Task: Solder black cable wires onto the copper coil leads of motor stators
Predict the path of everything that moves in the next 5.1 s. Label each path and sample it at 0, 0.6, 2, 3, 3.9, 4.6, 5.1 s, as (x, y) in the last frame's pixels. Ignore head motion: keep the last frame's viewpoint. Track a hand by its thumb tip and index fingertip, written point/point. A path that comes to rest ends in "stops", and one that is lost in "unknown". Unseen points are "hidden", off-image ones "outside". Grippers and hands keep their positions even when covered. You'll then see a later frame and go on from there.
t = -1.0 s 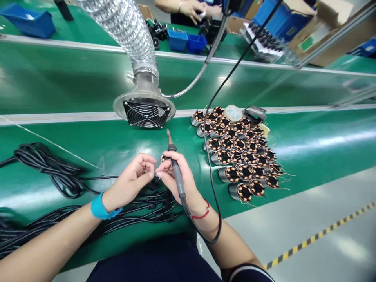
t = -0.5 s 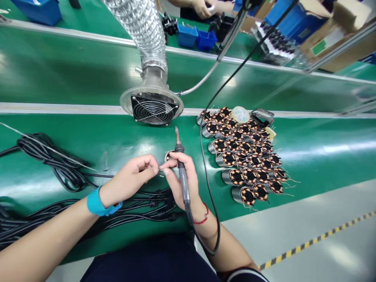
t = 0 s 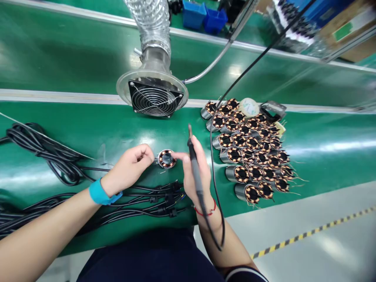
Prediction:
soldering iron: (195, 168) (198, 192) (188, 183) (169, 163) (182, 167) (196, 205) (194, 205)
right hand: (183, 159)/(188, 139) (179, 183)/(183, 174) (175, 179)/(180, 162) (161, 162)/(159, 145) (172, 163)/(173, 145) (179, 195)/(181, 187) (177, 195)/(178, 186)

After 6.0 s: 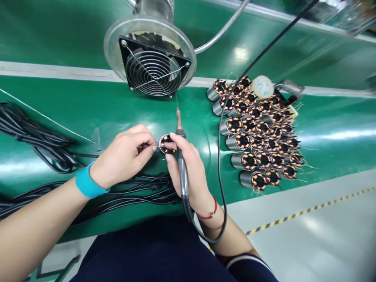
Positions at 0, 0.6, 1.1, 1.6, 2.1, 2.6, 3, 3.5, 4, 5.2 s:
soldering iron: (182, 161) (178, 159) (184, 158) (180, 153) (199, 180) (208, 197) (207, 196) (205, 196) (195, 171) (175, 153)
black power cable: (85, 155) (84, 157) (85, 158) (84, 157) (90, 157) (93, 156) (94, 156) (94, 157) (92, 157) (85, 157)
left hand: (153, 146)/(154, 152) (156, 147)/(160, 150) (156, 153)/(159, 152) (152, 148)/(155, 153) (154, 151)/(155, 155) (153, 152)/(154, 155) (154, 151)/(154, 155) (154, 151)/(154, 155) (154, 150)/(155, 154) (165, 149)/(163, 153)
right hand: (169, 155)/(168, 133) (166, 153)/(166, 131) (166, 153)/(170, 130) (168, 152)/(165, 131) (186, 173)/(190, 153) (191, 190)/(190, 175) (189, 190)/(188, 175) (189, 190)/(191, 173) (181, 164)/(180, 144) (167, 156)/(161, 136)

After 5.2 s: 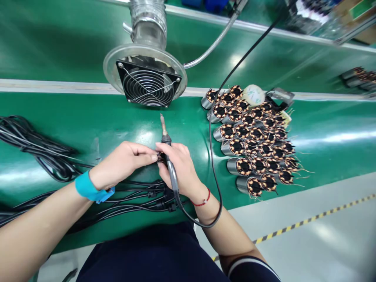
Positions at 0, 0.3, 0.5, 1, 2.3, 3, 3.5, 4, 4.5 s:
soldering iron: (170, 161) (175, 160) (173, 160) (178, 157) (200, 174) (263, 176) (235, 166) (171, 155) (173, 161)
copper-wound motor stator: (163, 157) (163, 158) (162, 158) (166, 153) (115, 110) stops
copper-wound motor stator: (239, 166) (239, 166) (239, 166) (239, 166) (239, 166) (241, 167) (217, 165) (161, 159) (161, 164)
black power cable: (84, 165) (81, 164) (82, 165) (92, 167) (105, 158) stops
left hand: (160, 157)/(158, 160) (156, 156)/(152, 162) (159, 157)/(154, 163) (157, 154)/(153, 166) (150, 174)/(144, 177) (159, 178)/(158, 180) (156, 174)/(158, 179) (147, 153)/(159, 148) (147, 161)/(150, 156)
right hand: (163, 163)/(155, 145) (163, 164)/(159, 144) (163, 162)/(158, 146) (168, 154)/(166, 139) (187, 169)/(182, 158) (247, 174)/(254, 165) (217, 168)/(219, 161) (155, 171)/(154, 149) (161, 177)/(158, 159)

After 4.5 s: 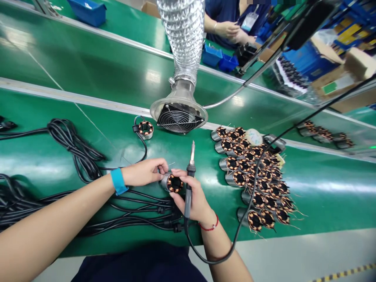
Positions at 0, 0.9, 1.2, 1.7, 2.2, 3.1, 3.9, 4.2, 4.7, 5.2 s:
soldering iron: (190, 183) (185, 177) (182, 182) (186, 179) (185, 178) (208, 173) (231, 183) (231, 187) (212, 185) (208, 190)
copper-wound motor stator: (173, 183) (172, 181) (171, 183) (175, 176) (174, 175) (183, 169) stops
black power cable: hidden hidden hidden hidden hidden (163, 198) (178, 187) (177, 193) (173, 204) (173, 202)
left hand: (164, 178)/(167, 174) (165, 179)/(155, 180) (174, 172)/(162, 177) (176, 183)/(165, 179) (177, 175)/(168, 175) (174, 201)/(173, 202) (178, 184)/(171, 190) (176, 189)/(171, 197) (175, 180)/(176, 183) (184, 191)/(177, 207)
right hand: (175, 195)/(180, 179) (168, 193)/(174, 170) (167, 193)/(171, 173) (171, 186)/(180, 166) (170, 185)/(177, 166) (193, 174)/(203, 159) (213, 183)/(226, 168) (211, 189)/(224, 173) (195, 190)/(204, 175) (189, 195)/(201, 180)

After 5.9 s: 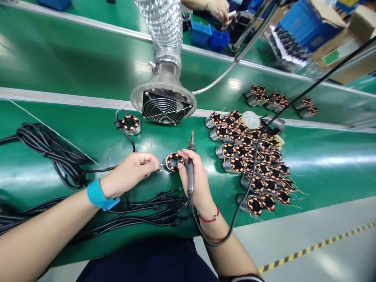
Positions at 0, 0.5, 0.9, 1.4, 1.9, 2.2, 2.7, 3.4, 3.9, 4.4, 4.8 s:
soldering iron: (191, 168) (203, 193) (203, 195) (203, 193) (196, 182) (190, 178) (175, 172) (182, 174) (199, 209) stops
black power cable: (128, 196) (131, 193) (132, 191) (132, 191) (132, 191) (132, 191) (131, 193) (145, 167) stops
right hand: (182, 163)/(184, 150) (190, 188)/(192, 177) (187, 188)/(188, 179) (188, 187)/(191, 177) (185, 182)/(191, 166) (179, 172)/(174, 157) (166, 167)/(163, 154) (169, 166)/(174, 150) (185, 200)/(186, 188) stops

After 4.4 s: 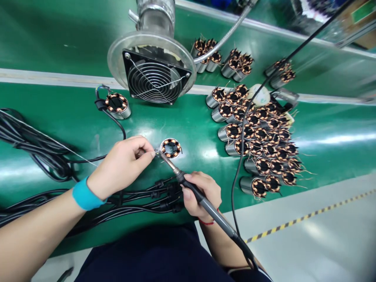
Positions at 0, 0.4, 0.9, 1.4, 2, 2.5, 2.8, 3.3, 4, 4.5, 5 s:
soldering iron: (201, 198) (200, 198) (198, 196) (175, 167) (181, 164) (176, 160) (185, 167) (202, 205) (200, 206) (199, 207) (196, 183)
black power cable: (140, 154) (140, 153) (140, 153) (119, 194) (142, 165) (142, 156) (142, 158) stops
left hand: (153, 153)/(152, 158) (153, 152)/(152, 157) (153, 152)/(153, 157) (155, 151)/(153, 157) (154, 157)/(160, 156) (150, 153)/(152, 158) stops
right hand: (184, 189)/(185, 178) (184, 189)/(184, 178) (182, 187)/(184, 172) (166, 158)/(161, 140) (165, 158)/(168, 138) (166, 153)/(163, 137) (173, 160)/(174, 140) (187, 197)/(184, 187) (185, 197)/(181, 186) (183, 198)/(180, 187) (179, 168)/(175, 149)

